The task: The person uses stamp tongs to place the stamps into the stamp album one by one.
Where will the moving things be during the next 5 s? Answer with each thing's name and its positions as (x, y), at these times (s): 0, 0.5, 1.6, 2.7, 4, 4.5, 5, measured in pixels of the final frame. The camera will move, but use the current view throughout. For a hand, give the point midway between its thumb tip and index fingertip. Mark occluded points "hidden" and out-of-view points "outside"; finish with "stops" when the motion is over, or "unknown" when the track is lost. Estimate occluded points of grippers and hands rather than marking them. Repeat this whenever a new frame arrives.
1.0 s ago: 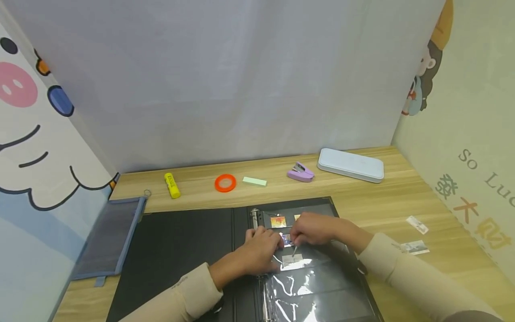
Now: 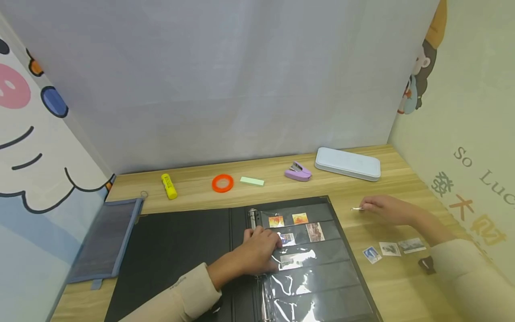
metal stamp tongs: (358, 208) (398, 211) (421, 221) (342, 217) (324, 243) (355, 227) (376, 240)
white and beige stamp: (414, 223) (414, 223) (411, 224) (334, 225) (321, 256) stops
left hand: (274, 252) (275, 252) (275, 252) (275, 253) (275, 253) (280, 255) (277, 272)
right hand: (353, 207) (392, 207) (412, 217) (338, 213) (320, 235) (349, 222) (374, 233)

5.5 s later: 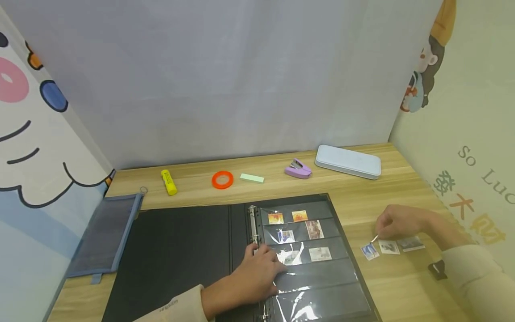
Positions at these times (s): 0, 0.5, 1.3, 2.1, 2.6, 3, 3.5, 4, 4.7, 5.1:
metal stamp tongs: (375, 238) (348, 224) (300, 251) (295, 265) (299, 263) (310, 254) (369, 225) (395, 234) (373, 230) (336, 230)
blue stamp: (370, 251) (345, 235) (302, 263) (298, 278) stops
white stamp with dark figure: (389, 247) (389, 247) (389, 247) (389, 247) (389, 247) (389, 247) (389, 247) (389, 247) (366, 241) (331, 243)
right hand: (373, 233) (343, 219) (298, 241) (294, 256) (297, 256) (307, 244) (362, 220) (386, 227) (368, 224) (333, 224)

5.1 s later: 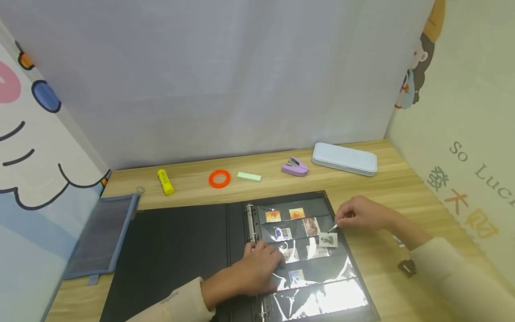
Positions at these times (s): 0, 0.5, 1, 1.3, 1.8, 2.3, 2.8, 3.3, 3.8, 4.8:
metal stamp tongs: (333, 227) (320, 247) (329, 256) (327, 253) (361, 227) (407, 230) (411, 231) (391, 225) (344, 236) (311, 284)
white stamp with dark figure: (328, 240) (318, 261) (325, 274) stops
wide gray landscape stamp: (408, 239) (408, 239) (408, 239) (408, 239) (408, 239) (408, 239) (407, 241) (388, 234) (340, 247) (308, 299)
left hand: (274, 269) (274, 271) (274, 270) (276, 269) (281, 283) (284, 296) (285, 300) (284, 300) (284, 299) (280, 298)
right hand: (330, 221) (316, 238) (322, 248) (323, 244) (355, 221) (397, 221) (401, 223) (384, 219) (340, 229) (309, 272)

